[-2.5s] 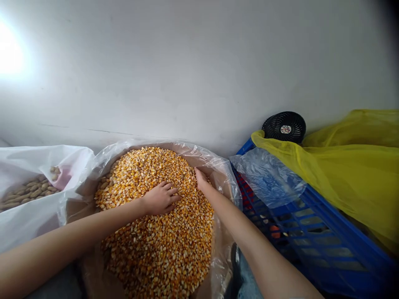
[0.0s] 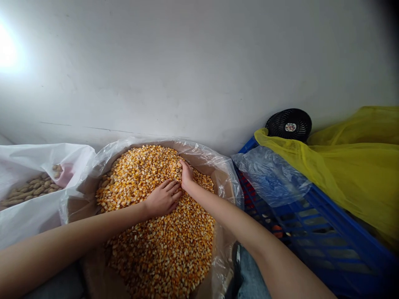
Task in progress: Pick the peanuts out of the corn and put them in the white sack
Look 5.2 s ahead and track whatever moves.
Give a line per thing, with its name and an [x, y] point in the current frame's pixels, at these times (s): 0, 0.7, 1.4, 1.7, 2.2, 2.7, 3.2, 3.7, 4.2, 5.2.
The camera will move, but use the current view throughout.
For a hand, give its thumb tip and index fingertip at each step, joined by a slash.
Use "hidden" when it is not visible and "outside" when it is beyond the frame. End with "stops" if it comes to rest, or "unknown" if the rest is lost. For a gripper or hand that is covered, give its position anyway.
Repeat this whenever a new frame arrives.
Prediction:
handful of peanuts: hidden hidden hidden hidden [164, 162] [160, 160] [153, 159] [151, 161] [147, 160] [147, 160]
left hand: [179, 203]/[182, 192] [179, 203]/[181, 190] [178, 200]/[175, 185] [177, 198]/[171, 184] [172, 191]/[167, 183] [166, 184]/[162, 174] [156, 174]/[152, 168] [153, 173]/[147, 169] [151, 171]/[144, 166] [150, 171]/[145, 155]
right hand: [181, 161]/[179, 161] [181, 161]/[178, 162] [178, 159]/[175, 160] [175, 158]/[172, 159] [171, 155]/[168, 156] [169, 152]/[163, 150] [167, 149]/[158, 145] [163, 147]/[153, 144] [160, 143]/[152, 140] [169, 135]/[159, 137]

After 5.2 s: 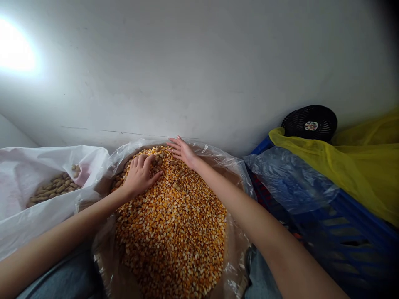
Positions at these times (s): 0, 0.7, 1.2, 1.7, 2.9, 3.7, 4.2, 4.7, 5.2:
left hand: [160, 172]/[156, 157] [152, 165]/[152, 154] stops
right hand: [178, 137]/[168, 139] [187, 177]/[180, 169] [184, 173]/[179, 170] [201, 173]/[202, 175] [200, 162]/[199, 164] [203, 156]/[200, 163] [199, 174]/[196, 171] unknown

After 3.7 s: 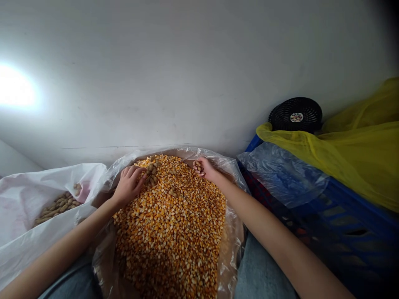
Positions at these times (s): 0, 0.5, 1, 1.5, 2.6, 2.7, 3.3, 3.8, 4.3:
left hand: [144, 177]/[147, 171] [145, 178]/[147, 172] [145, 178]/[147, 173] [145, 178]/[147, 173] [145, 178]/[147, 173] [144, 178]/[147, 172] [173, 197]/[177, 192] [151, 179]/[157, 176] [150, 180]/[151, 175]
right hand: [196, 160]/[195, 167] [196, 179]/[193, 175] unknown

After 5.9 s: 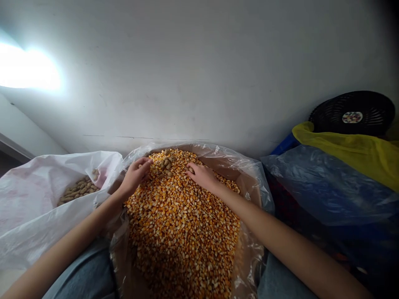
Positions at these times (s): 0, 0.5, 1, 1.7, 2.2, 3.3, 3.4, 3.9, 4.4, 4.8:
handful of peanuts: [166, 164] [166, 164] [166, 164] [166, 164] [166, 164] hidden hidden [154, 161] [156, 165] [156, 162]
left hand: [152, 164]/[153, 166] [162, 177]/[161, 174] [170, 175]/[170, 171] [163, 174]/[165, 169] [78, 176]/[73, 171] [174, 166]/[171, 165] [171, 162]/[169, 163] [156, 150]/[158, 152] [153, 149]/[156, 153] [154, 149]/[160, 157]
right hand: [188, 171]/[187, 169] [195, 161]/[195, 164] stops

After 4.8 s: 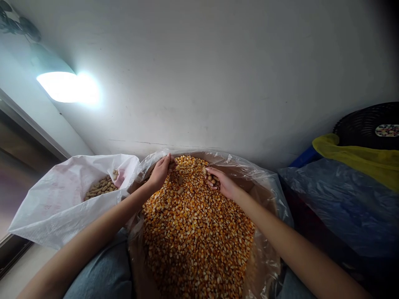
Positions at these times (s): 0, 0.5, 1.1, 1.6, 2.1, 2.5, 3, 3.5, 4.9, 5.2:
handful of peanuts: [171, 166] [167, 165] hidden hidden hidden hidden hidden [97, 185] hidden hidden
peanut in its shell: hidden hidden hidden hidden hidden hidden hidden [179, 190] [186, 184] hidden
left hand: [170, 154]/[174, 162] [166, 152]/[164, 162] [174, 177]/[168, 175] [184, 179]/[178, 176] [187, 184]/[180, 179] [183, 185]/[181, 186] [182, 181]/[179, 181] [98, 183]/[99, 178] [141, 192]/[144, 191] [142, 192]/[145, 191]
right hand: [207, 170]/[207, 173] [207, 170]/[207, 174] [204, 172]/[204, 175] [185, 194]/[183, 189] [184, 199]/[181, 198] [185, 203]/[184, 204] [189, 203]/[185, 200] [194, 185]/[191, 180] [185, 187]/[185, 184] [172, 213]/[170, 209]

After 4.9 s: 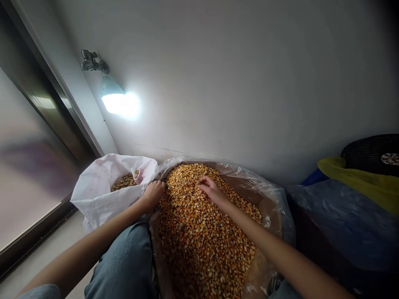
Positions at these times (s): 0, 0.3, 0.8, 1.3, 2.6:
peanut in its shell: [181, 227] [181, 227] [182, 207] hidden hidden
left hand: [161, 188]/[163, 189] [161, 188]/[163, 188] [165, 183]/[164, 183] [169, 185]/[167, 185] [170, 191]/[171, 190]
right hand: [199, 187]/[199, 185] [188, 206]/[185, 203] [185, 212]/[183, 211] [198, 190]/[196, 188] [219, 187]/[215, 196]

